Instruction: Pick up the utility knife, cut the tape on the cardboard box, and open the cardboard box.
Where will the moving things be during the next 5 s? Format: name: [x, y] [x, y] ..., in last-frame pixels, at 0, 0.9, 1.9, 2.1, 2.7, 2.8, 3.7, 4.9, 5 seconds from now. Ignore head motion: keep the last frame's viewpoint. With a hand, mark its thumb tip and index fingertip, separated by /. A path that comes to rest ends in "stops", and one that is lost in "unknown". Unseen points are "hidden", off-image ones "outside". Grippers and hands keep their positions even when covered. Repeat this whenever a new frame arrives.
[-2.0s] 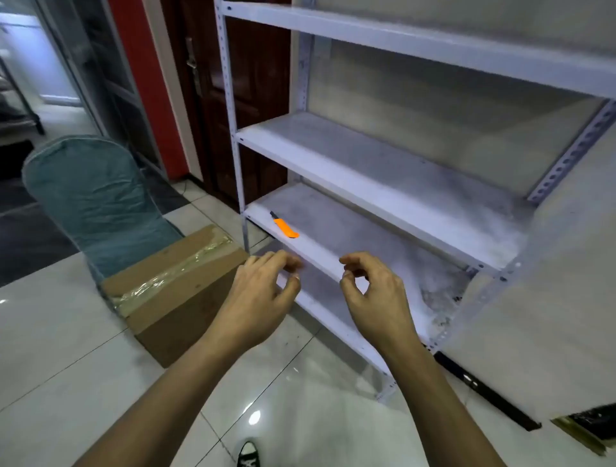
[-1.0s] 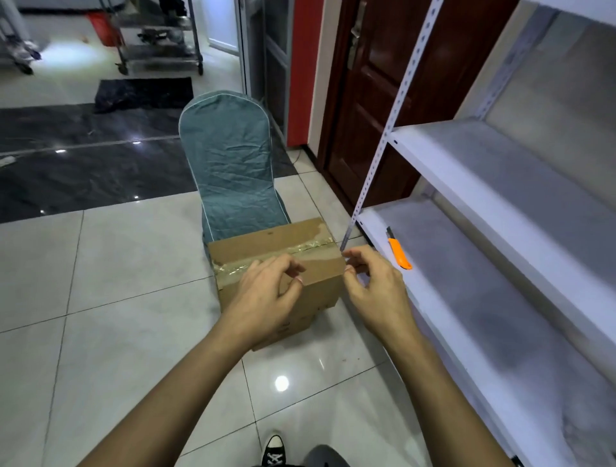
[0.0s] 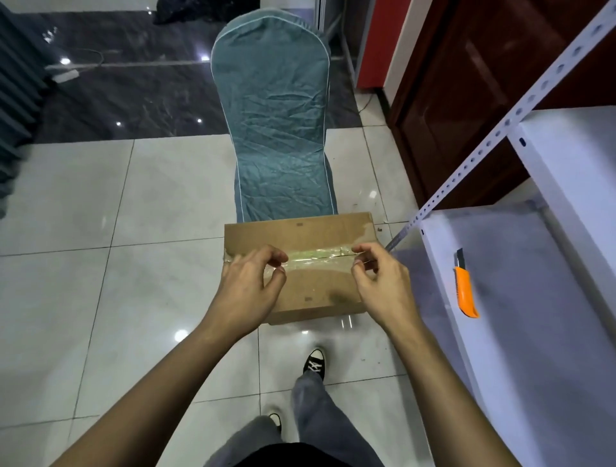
large taped cardboard box: [303, 264] [303, 264] [305, 266] [305, 266] [307, 265] [308, 261] [298, 199] [288, 173] [288, 173]
left hand: [279, 267]/[288, 259] [270, 268]/[261, 255] [269, 278]/[247, 251] [270, 280]/[246, 249] [271, 281]/[245, 251] [271, 276]/[244, 246] [254, 203]/[221, 173] [253, 168]/[237, 147] [254, 170]/[237, 148]
right hand: [358, 265]/[353, 252] [357, 259]/[355, 250] [340, 271]/[362, 238] [339, 272]/[362, 238] [346, 261]/[370, 231] [349, 258]/[374, 227] [345, 183]/[373, 159] [328, 152]/[349, 139] [330, 154]/[349, 141]

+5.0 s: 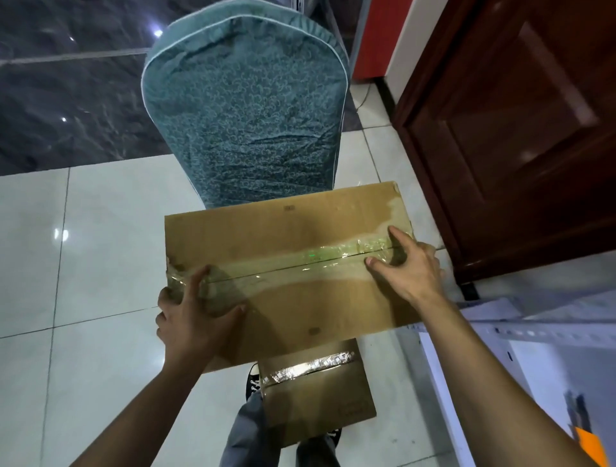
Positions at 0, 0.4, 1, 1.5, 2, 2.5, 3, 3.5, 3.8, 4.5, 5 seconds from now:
orange utility knife: [589, 441] [589, 441] [589, 441] [589, 441] [583, 444] [568, 435] [561, 426] [543, 409] [499, 378] [390, 318] [324, 287]
left hand: [244, 306]/[209, 269] [255, 306]/[245, 276] [351, 319]/[355, 297] [438, 377]/[448, 367] [515, 444]/[522, 430] [521, 462]/[524, 446] [504, 456]/[509, 439] [489, 440]/[494, 423] [459, 425]/[458, 405] [330, 394]/[330, 379] [265, 375]/[263, 367]
right hand: [366, 260]/[392, 227] [381, 268]/[399, 237] [457, 313]/[462, 287] [545, 394]/[548, 371] outside outside [586, 465]/[601, 465] [568, 445]/[584, 433] [520, 412]/[535, 396] [402, 349]/[403, 323] [321, 313]/[316, 291]

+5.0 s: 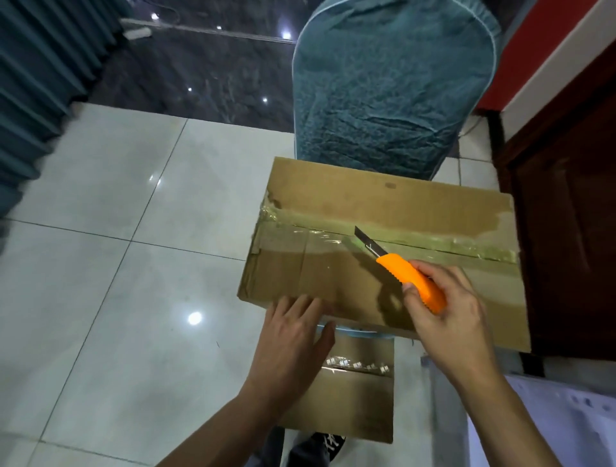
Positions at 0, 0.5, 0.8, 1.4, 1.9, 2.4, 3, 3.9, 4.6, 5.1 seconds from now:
orange utility knife: [404, 272] [345, 226] [313, 215] [308, 208] [375, 223] [466, 240] [587, 259] outside [580, 288] [578, 286]
left hand: [331, 323]/[329, 317] [314, 282]/[315, 250] [314, 284]/[312, 248] [313, 285]/[313, 249] [317, 286]/[314, 249] [384, 286]/[384, 260] [454, 300]/[453, 273] [446, 303]/[450, 269] stops
right hand: [408, 285]/[409, 263] [353, 227]/[348, 226] [317, 212]/[317, 217] [306, 205]/[313, 219] [379, 221]/[380, 230] [464, 241]/[466, 246] [578, 260]/[582, 265] outside [592, 287]/[565, 308] [586, 286]/[569, 312]

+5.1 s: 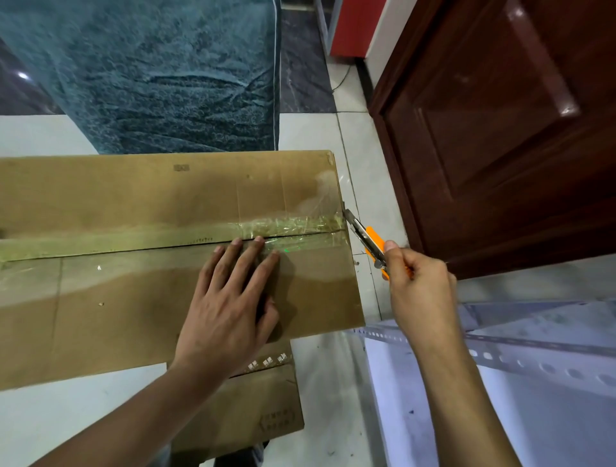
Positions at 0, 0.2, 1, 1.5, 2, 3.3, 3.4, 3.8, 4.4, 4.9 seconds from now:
orange utility knife: [374, 247] [375, 249] [386, 286] [386, 334] [419, 390] [508, 460] outside outside outside hidden
left hand: [267, 297]/[267, 255] [268, 297]/[268, 255] [270, 301]/[269, 258] [282, 319]/[282, 279] [353, 393]/[362, 354] [385, 430]/[400, 397] [384, 427]/[395, 390] [339, 392]/[346, 353] [185, 325]/[190, 287] [28, 297]/[42, 267]
right hand: [394, 240]/[384, 273] [395, 245]/[382, 276] [405, 279]/[391, 314] [391, 346]/[396, 327] [425, 417]/[436, 389] outside/[524, 446] [497, 457]/[514, 432] [424, 390]/[432, 365] [283, 323]/[278, 289] [135, 310]/[138, 274]

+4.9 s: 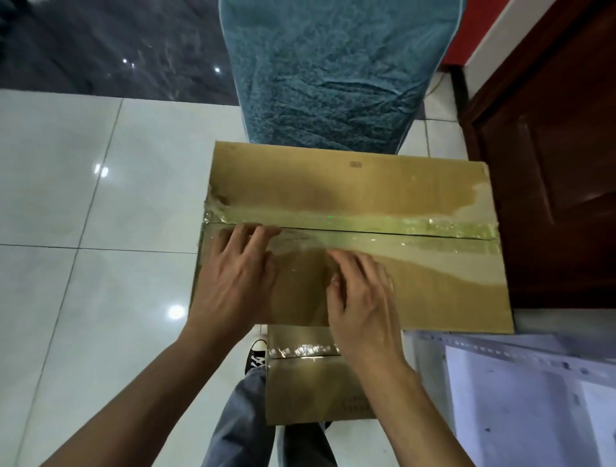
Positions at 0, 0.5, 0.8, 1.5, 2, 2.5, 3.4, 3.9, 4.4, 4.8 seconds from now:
left hand: [268, 255]/[272, 233] [254, 229]/[256, 191] [259, 230]/[272, 172] [247, 164]/[282, 143] [224, 109]/[219, 82] [247, 167]/[256, 131] [251, 168]/[257, 133] [250, 167]/[252, 130] [275, 187]/[276, 155] [307, 244]/[306, 215]
right hand: [338, 279]/[335, 251] [276, 279]/[288, 245] [276, 278]/[288, 244] [277, 277]/[289, 243] [274, 277]/[287, 243] [241, 233]/[251, 225] [219, 219]/[225, 239] [177, 256]/[200, 275] [268, 294]/[275, 323] [345, 321]/[346, 325]

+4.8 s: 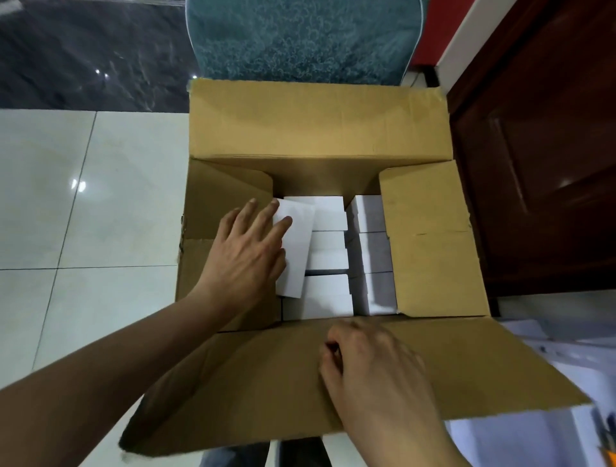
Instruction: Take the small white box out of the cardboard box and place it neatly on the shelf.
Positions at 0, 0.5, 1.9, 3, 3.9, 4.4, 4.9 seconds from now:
small white box with round logo: [289, 246] [289, 246] [289, 246] [289, 246] [271, 242] [273, 241] [268, 223]
left hand: [283, 250]/[281, 221] [291, 268]/[283, 239] [207, 263]/[196, 197] [211, 257]/[157, 226] [266, 271]/[222, 260] [276, 265]/[235, 271] [263, 247]/[221, 228]
right hand: [320, 324]/[321, 329] [332, 340]/[331, 337] [464, 244]/[500, 194] [444, 246]/[492, 225] [344, 263]/[354, 231] [327, 249]/[318, 219] [323, 255]/[318, 228]

